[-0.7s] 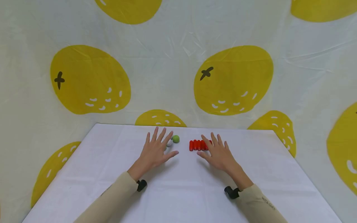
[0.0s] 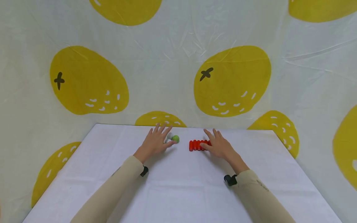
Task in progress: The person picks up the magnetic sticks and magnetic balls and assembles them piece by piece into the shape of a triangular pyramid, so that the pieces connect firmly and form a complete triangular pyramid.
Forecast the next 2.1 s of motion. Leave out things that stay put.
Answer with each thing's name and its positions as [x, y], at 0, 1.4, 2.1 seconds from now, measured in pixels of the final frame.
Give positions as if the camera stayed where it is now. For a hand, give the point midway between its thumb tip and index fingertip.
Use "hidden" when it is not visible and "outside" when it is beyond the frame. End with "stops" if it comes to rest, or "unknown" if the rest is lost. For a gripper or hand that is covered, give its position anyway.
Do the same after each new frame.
left hand: [177, 134] [174, 135] [170, 133]
right hand: [208, 138] [213, 145] [215, 142]

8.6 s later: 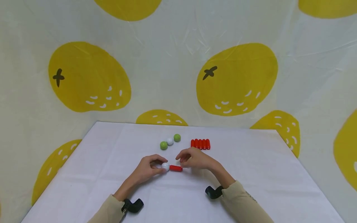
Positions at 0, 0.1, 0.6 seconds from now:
right hand: [182, 163] [184, 161] [196, 151]

